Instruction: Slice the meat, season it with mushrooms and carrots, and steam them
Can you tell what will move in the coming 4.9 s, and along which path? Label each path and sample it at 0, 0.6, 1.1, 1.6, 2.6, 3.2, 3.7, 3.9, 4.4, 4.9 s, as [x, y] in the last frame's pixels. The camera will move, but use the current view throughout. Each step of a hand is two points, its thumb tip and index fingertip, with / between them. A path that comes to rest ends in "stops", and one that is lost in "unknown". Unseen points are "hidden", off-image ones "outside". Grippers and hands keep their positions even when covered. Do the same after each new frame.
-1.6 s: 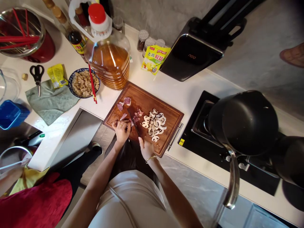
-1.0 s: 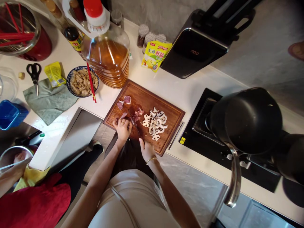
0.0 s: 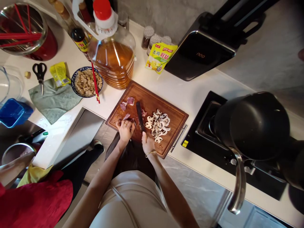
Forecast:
black kitchen knife: [140, 118] [136, 126] [134, 121] [136, 124] [140, 129] [136, 129] stops
piece of raw meat: [129, 120] [128, 120] [128, 119] [129, 119] [134, 125] [128, 119] [131, 125] stops
left hand: [133, 124]/[133, 124] [132, 124]/[132, 125] [133, 124]/[132, 125] [133, 124]/[133, 124] [139, 107]/[141, 107] [132, 124]/[133, 125] [127, 120]/[128, 117] [126, 123]/[128, 120] [132, 124]/[132, 125] [132, 124]/[132, 125]
right hand: [144, 132]/[140, 135] [141, 140]/[142, 138] [138, 136]/[139, 137] unknown

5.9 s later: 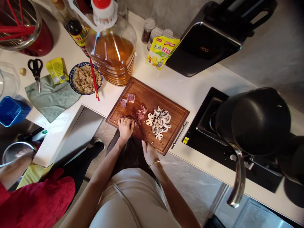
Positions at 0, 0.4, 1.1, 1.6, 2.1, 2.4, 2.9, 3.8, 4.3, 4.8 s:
black kitchen knife: [138, 126] [134, 120] [137, 123] [139, 126] [138, 125] [138, 124] [135, 122] [137, 124] [136, 122] hidden
right hand: [143, 141]/[143, 143] [138, 135]/[140, 137] [143, 138]/[142, 139] [144, 140]/[143, 141] unknown

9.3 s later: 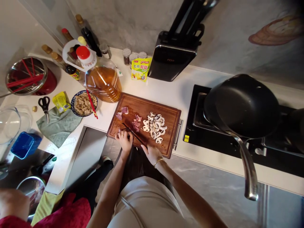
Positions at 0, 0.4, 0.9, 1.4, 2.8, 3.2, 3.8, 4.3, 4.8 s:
black kitchen knife: [134, 134] [135, 136] [137, 129] [138, 134] [135, 131] [135, 127] [140, 124] [140, 124] [141, 133]
left hand: [129, 134]/[129, 134] [130, 134]/[130, 134] [130, 133]/[130, 133] [130, 132]/[130, 132] [130, 132]/[131, 132] [130, 133]/[130, 133] [132, 129]/[131, 127] [132, 130]/[130, 129] [131, 134]/[132, 131]
right hand: [142, 145]/[144, 145] [143, 148]/[147, 151] [143, 141]/[143, 144] [144, 148]/[148, 149] [141, 143]/[144, 147] [142, 139]/[143, 146] [149, 137]/[150, 146] [148, 136]/[150, 142] [147, 142]/[152, 145]

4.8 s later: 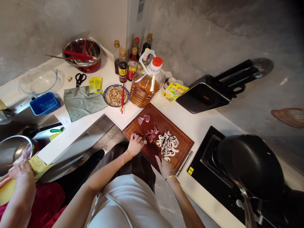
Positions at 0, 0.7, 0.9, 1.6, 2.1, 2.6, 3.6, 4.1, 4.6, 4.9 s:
black kitchen knife: [152, 146] [148, 143] [147, 145] [147, 143] [148, 141] [148, 144] [146, 144] [147, 141] [148, 145] [149, 147]
right hand: [156, 157]/[157, 162] [153, 157]/[152, 162] [152, 158]/[152, 163] [151, 154]/[150, 161] [154, 155]/[153, 158] [152, 157]/[151, 162] [153, 154]/[153, 158] [154, 155]/[153, 156] [154, 158]/[154, 162] [155, 159]/[154, 163]

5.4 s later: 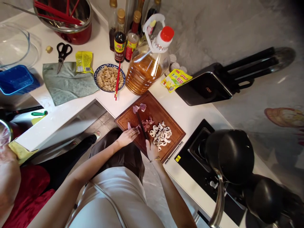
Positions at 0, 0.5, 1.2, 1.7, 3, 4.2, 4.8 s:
black kitchen knife: [142, 127] [141, 134] [137, 128] [141, 134] [138, 131] [141, 125] [141, 134]
right hand: [147, 140]/[145, 141] [146, 145]/[145, 149] [142, 137]/[141, 142] [145, 144]/[145, 148] [142, 146]/[144, 147] [146, 138]/[143, 140] [148, 146]/[146, 148]

